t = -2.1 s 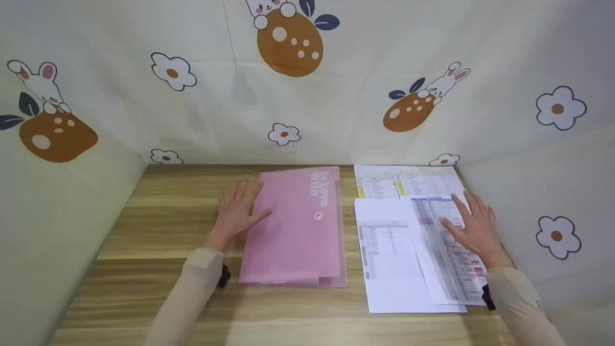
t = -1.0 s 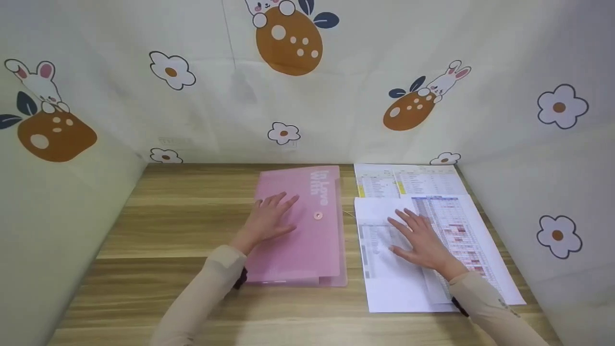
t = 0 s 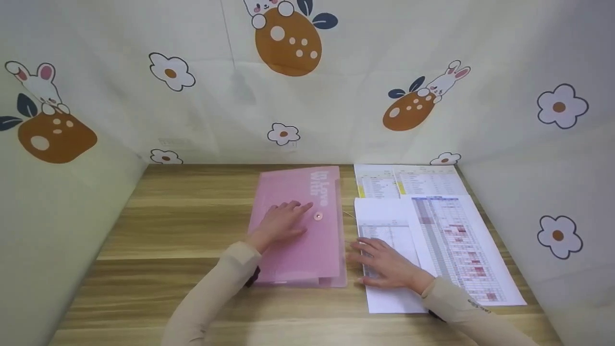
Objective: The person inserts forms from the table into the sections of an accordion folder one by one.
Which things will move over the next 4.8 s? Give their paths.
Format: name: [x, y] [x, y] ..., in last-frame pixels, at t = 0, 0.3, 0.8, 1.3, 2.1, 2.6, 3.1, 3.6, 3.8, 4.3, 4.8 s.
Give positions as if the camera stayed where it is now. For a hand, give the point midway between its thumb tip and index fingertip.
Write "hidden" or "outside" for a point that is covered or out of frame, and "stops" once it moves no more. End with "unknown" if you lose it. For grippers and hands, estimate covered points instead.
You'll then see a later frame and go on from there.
left hand: [305, 219] [307, 218] [314, 217] [320, 218] [323, 218] [324, 217] [328, 218] [334, 217] stops
right hand: [349, 271] [345, 278] [342, 284] stops

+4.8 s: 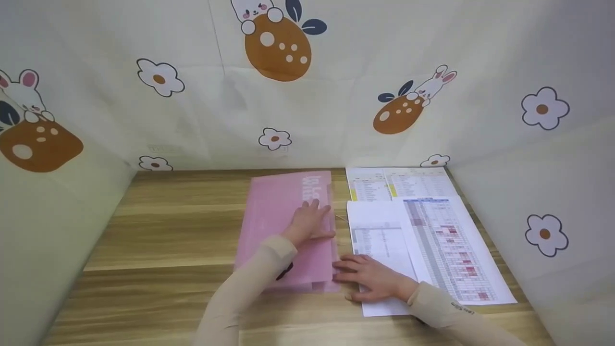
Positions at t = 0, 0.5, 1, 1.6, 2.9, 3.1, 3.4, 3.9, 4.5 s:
left hand: [328, 222] [329, 222] [329, 220] [327, 214] [312, 193] stops

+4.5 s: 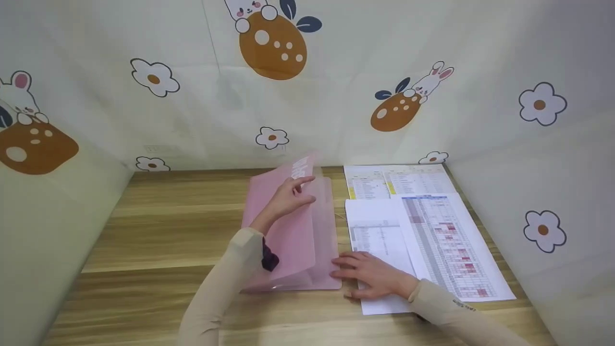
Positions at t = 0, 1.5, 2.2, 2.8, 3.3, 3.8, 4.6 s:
right hand: [335, 287] [405, 223] [443, 225] [461, 233] [465, 238] [470, 235] [472, 220]

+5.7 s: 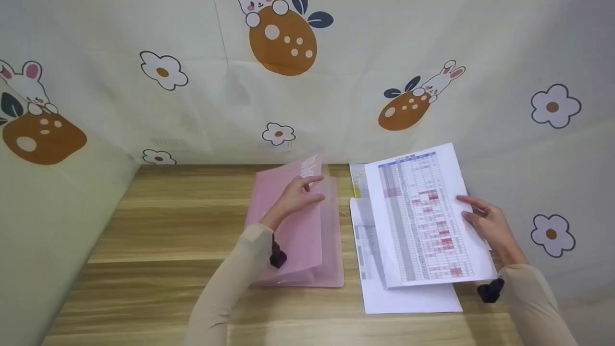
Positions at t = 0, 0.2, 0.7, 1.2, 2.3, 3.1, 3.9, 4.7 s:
form with blue header and red cells: [426, 217] [419, 214] [402, 207] [386, 203] [384, 197] [354, 211] [333, 213] [311, 214]
right hand: [456, 208] [449, 206] [433, 205] [420, 204] [420, 200] [385, 210] [363, 208] [345, 206]

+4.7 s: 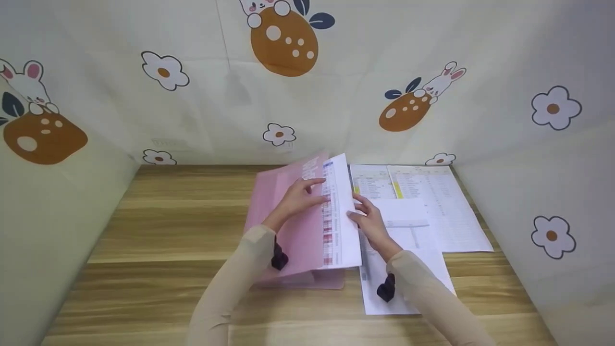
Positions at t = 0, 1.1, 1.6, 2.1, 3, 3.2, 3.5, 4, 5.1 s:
form with blue header and red cells: [311, 214] [301, 217] [297, 217] [293, 218] hidden hidden hidden hidden hidden
right hand: [346, 206] [335, 229] [328, 232] [321, 234] [357, 210] [371, 204] [386, 205] [399, 213] [429, 227]

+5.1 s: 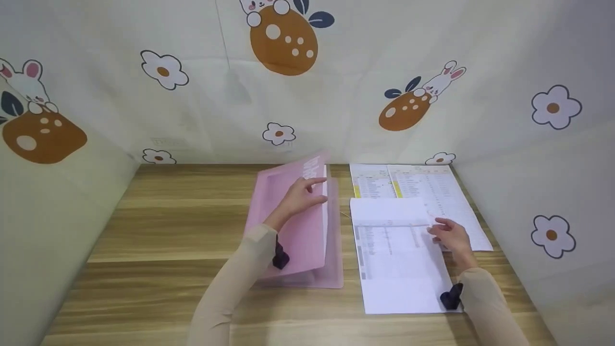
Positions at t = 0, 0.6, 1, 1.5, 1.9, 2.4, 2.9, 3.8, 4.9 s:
white form with gray table: [400, 253] [399, 253] [399, 252] [399, 251] [401, 250] [403, 239] [403, 212] [403, 203] [400, 202]
right hand: [429, 227] [430, 236] [429, 235] [429, 237] [430, 238] [433, 225] [440, 209] [438, 210] [433, 211]

